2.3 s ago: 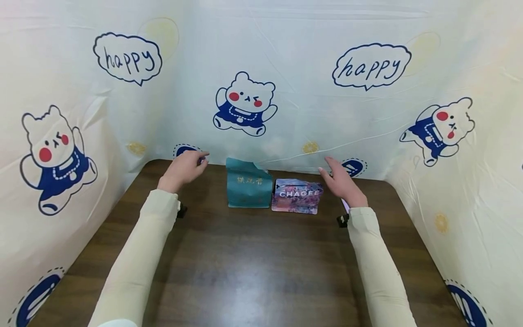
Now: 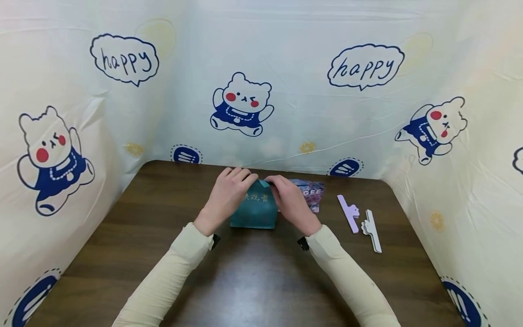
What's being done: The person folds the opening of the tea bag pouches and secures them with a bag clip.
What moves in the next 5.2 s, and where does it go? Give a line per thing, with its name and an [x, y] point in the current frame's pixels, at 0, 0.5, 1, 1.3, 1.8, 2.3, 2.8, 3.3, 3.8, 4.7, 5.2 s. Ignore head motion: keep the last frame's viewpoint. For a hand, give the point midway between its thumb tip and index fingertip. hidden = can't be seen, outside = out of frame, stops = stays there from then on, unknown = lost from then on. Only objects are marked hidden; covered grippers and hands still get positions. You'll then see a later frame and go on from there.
left hand: [246, 182] [245, 187] [253, 188] [260, 191] [263, 190] [264, 189] [262, 189] [261, 191] [261, 190] [251, 190] [251, 189]
right hand: [259, 185] [259, 190] [261, 191] [263, 194] [264, 194] [266, 193] [262, 194] stops

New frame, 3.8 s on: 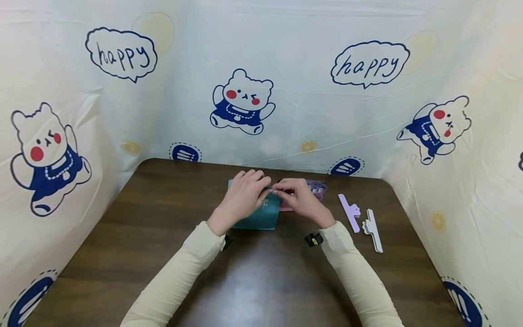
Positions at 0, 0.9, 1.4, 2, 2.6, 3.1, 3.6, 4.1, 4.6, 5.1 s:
left hand: [262, 190] [252, 190] [252, 189] [256, 191] stops

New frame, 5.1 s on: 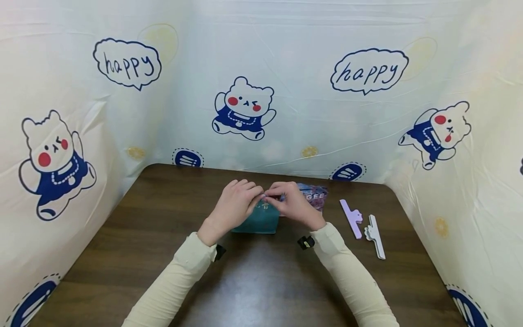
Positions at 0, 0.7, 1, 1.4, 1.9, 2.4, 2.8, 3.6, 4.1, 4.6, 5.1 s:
right hand: [254, 200] [254, 199] [254, 199] [255, 198] [257, 199] [259, 201] [261, 202] [264, 202] [264, 203] [259, 201] [255, 201]

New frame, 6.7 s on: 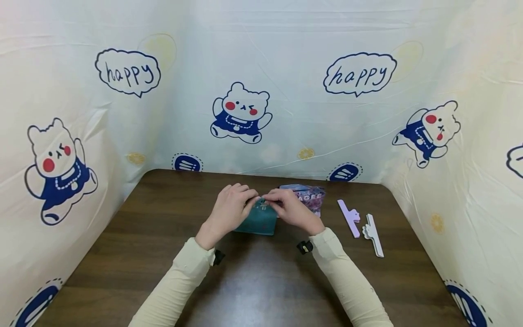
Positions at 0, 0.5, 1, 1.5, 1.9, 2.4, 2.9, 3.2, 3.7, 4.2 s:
right hand: [255, 202] [260, 203] [261, 203] [261, 204] [262, 204] [263, 204] [271, 207] [280, 210] [300, 214] [321, 215]

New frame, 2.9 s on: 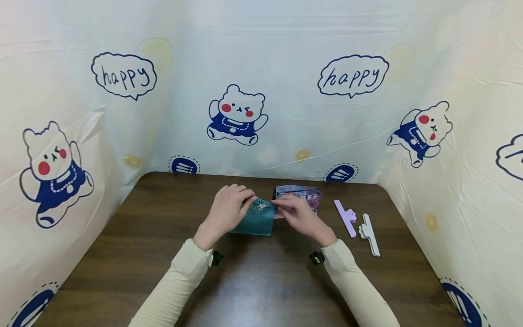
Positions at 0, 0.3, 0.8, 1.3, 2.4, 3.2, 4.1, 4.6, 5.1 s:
white bag clip: [369, 234] [369, 234] [369, 234] [369, 234] [368, 233] [371, 232] [369, 217] [351, 214] [323, 218]
right hand: [267, 207] [276, 211] [296, 215] [317, 215] [353, 231] [359, 228] [365, 214] [347, 211] [316, 216]

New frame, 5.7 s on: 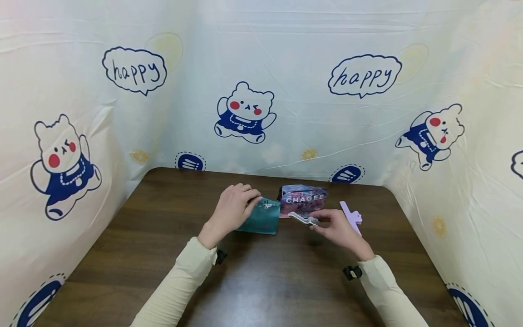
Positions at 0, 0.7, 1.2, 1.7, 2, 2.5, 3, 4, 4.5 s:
white bag clip: [307, 222] [292, 209] [287, 204] [283, 204] [283, 202] [282, 201] [283, 199] [279, 198] [277, 197]
right hand: [302, 224] [289, 210] [284, 206] [281, 204] [281, 203] [280, 200] [281, 198] [276, 197] [273, 196]

